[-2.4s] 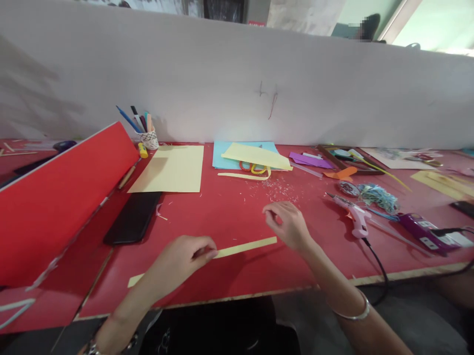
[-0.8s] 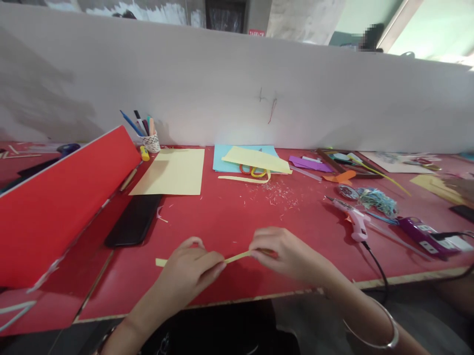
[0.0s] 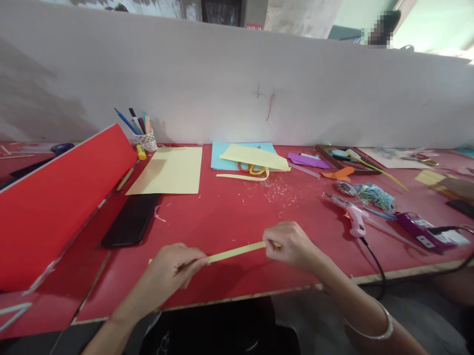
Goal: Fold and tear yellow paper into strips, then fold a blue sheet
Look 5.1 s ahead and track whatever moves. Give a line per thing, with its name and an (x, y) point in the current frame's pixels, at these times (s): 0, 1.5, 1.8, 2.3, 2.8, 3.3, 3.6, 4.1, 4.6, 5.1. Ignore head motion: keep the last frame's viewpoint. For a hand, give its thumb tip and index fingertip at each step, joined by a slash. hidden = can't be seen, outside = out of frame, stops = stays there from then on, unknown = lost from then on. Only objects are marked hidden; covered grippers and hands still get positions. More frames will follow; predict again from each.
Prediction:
folded yellow paper strip: (218, 257) (221, 242) (241, 228) (276, 221) (240, 255) (211, 256) (221, 249) (221, 241) (251, 196) (221, 215)
left hand: (205, 256)/(195, 279) (170, 238)/(167, 252) (170, 223)/(176, 221) (232, 246)/(222, 260) (229, 259)/(219, 274) (199, 259)/(193, 271) (215, 248)/(212, 259) (202, 239)/(202, 251) (171, 226)/(169, 232) (199, 174)/(206, 172)
right hand: (274, 243)/(276, 252) (262, 235)/(270, 245) (268, 231)/(275, 242) (246, 245)/(247, 254) (264, 248)/(267, 257) (291, 223)/(288, 233) (238, 241)/(246, 251) (238, 233)/(248, 244) (284, 198)/(292, 212) (234, 232)/(239, 238)

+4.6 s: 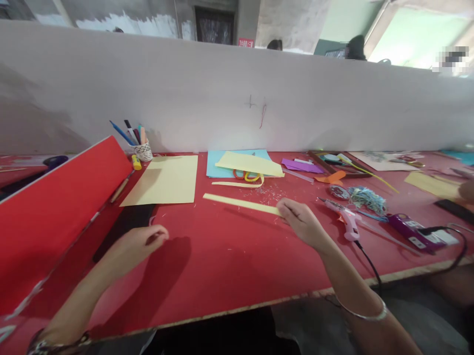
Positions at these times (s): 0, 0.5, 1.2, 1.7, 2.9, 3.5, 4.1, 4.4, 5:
folded yellow paper strip: (246, 204) (216, 225) (246, 263) (254, 256) (240, 262) stops
left hand: (166, 238)/(164, 243) (194, 184)/(201, 181) (234, 217)/(239, 217) (237, 212)/(237, 229) (235, 211)/(233, 228) (235, 210)/(234, 229) (235, 209)/(236, 226) stops
right hand: (277, 205)/(286, 219) (230, 241)/(235, 248) (228, 213)/(222, 213) (232, 206)/(223, 213) (233, 207)/(223, 212) (233, 208)/(222, 212) (234, 204)/(223, 211) stops

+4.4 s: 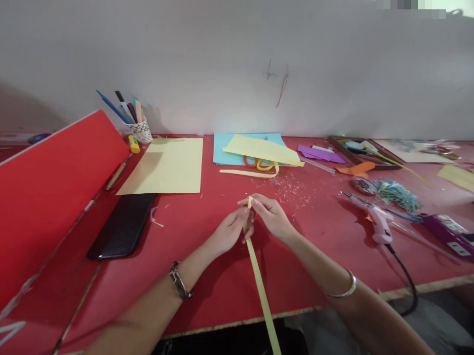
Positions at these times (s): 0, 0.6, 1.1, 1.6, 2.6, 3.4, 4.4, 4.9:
folded yellow paper strip: (257, 273) (253, 272) (270, 259) (271, 265) (261, 276) (256, 278) (250, 277) (250, 277)
left hand: (251, 206)/(250, 225) (251, 207)/(250, 224) (248, 210)/(242, 221) (250, 213)/(250, 224) (245, 214)/(241, 215) (246, 210)/(243, 217) (247, 212)/(247, 225) (246, 211)/(245, 226)
right hand: (251, 200)/(236, 207) (250, 199)/(237, 207) (250, 201)/(251, 209) stops

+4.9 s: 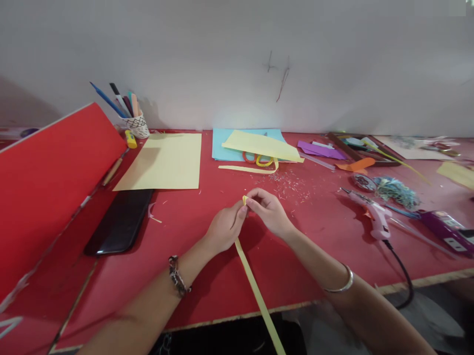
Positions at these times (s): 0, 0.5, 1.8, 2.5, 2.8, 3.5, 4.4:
folded yellow paper strip: (249, 272) (248, 269) (232, 270) (228, 269) (229, 267) (233, 265) (238, 258)
left hand: (245, 206)/(244, 222) (240, 200)/(237, 219) (245, 200)/(246, 216) (242, 201)/(243, 216) (241, 197)/(238, 215) (242, 200)/(242, 219) (244, 201)/(246, 219)
right hand: (245, 200)/(249, 203) (244, 204)/(246, 211) (247, 204)/(251, 209) (242, 202)/(248, 214) (241, 206)/(249, 217) (242, 204)/(249, 217) (247, 200)/(253, 214)

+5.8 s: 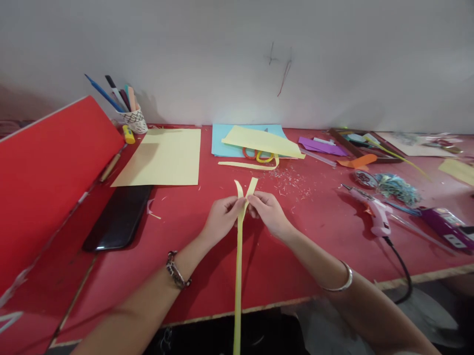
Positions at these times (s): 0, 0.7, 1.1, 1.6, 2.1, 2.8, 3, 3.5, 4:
folded yellow paper strip: (239, 251) (233, 245) (233, 242) (234, 237) (238, 232) (235, 229) (235, 227) (237, 222) (240, 219)

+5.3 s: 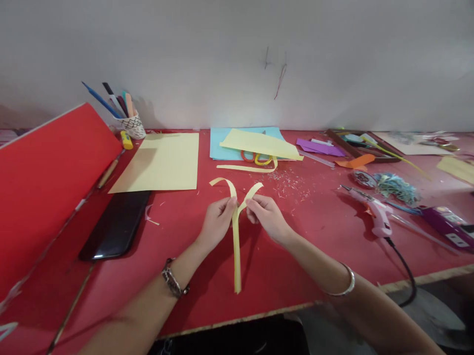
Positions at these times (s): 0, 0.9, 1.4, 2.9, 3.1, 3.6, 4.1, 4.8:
folded yellow paper strip: (236, 215) (245, 204) (245, 204) (242, 200) (236, 200) (239, 196) (242, 195) (242, 192)
left hand: (238, 198)/(236, 217) (243, 201)/(247, 219) (243, 203)/(246, 222) (243, 200)/(244, 222) (240, 194)/(241, 216) (239, 198)/(238, 221) (242, 200)/(242, 221) (242, 202)/(243, 222)

